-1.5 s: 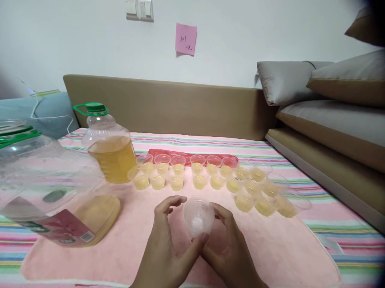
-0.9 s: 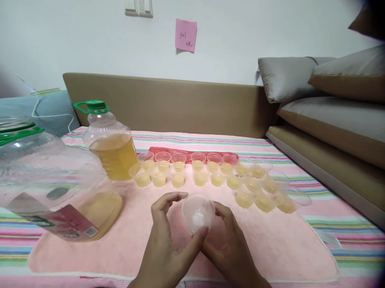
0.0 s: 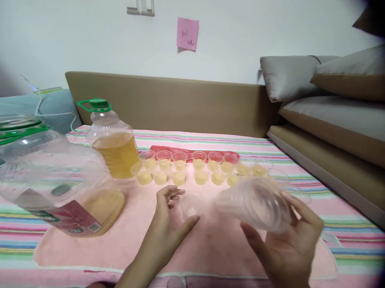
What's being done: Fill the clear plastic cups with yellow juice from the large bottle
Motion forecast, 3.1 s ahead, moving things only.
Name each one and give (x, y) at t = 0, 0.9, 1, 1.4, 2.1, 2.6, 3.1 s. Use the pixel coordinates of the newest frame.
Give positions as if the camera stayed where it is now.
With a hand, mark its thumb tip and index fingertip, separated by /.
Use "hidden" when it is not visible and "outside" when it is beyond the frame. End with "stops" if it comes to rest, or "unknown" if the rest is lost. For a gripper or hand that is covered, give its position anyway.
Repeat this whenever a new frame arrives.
stack of clear plastic cups: (254, 205) (357, 184) (351, 186) (331, 189) stops
clear plastic cup: (190, 208) (201, 207) (200, 207) (201, 207) (200, 209) stops
left hand: (194, 213)/(177, 191) (199, 213)/(188, 190) (199, 212)/(187, 189) (200, 212)/(186, 188) (177, 197)/(182, 203) (168, 196)/(172, 214) (166, 197)/(170, 218)
right hand: (240, 218)/(279, 195) (336, 184)/outside unknown

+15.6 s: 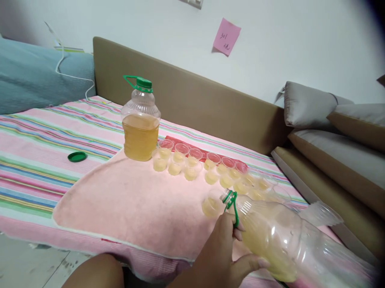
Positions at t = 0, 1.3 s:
large juice bottle with pink label: (295, 240) (62, 164)

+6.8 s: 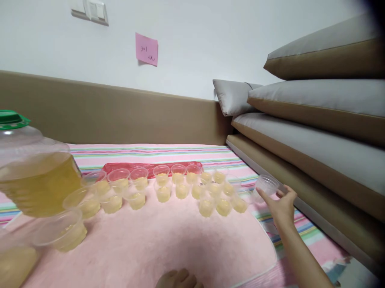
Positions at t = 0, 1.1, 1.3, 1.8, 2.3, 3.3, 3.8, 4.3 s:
stack of clear plastic cups: (265, 189) (237, 199) (191, 221) (171, 233) (167, 235) (225, 208) (283, 182) (264, 192)
clear plastic cup: hidden hidden hidden hidden hidden (153, 229) (165, 232) (166, 232)
right hand: (256, 188)/(283, 186) (232, 215)/(261, 184) (189, 239)/(208, 204) (172, 250)/(186, 217) (174, 247)/(183, 220) (216, 226)/(244, 198) (272, 186)/(305, 190) (259, 192)/(280, 192)

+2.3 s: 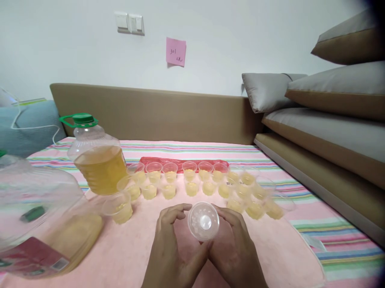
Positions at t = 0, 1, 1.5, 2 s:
stack of clear plastic cups: (203, 222) (266, 206) (337, 188) (305, 197)
clear plastic cup: hidden (188, 216) (198, 220) (199, 220)
left hand: (201, 236)/(184, 218) (191, 222)/(176, 205) (199, 225)/(185, 209) (200, 226)/(185, 207)
right hand: (210, 234)/(218, 211) (258, 221)/(290, 198) (320, 191)/(372, 201) (299, 196)/(328, 200)

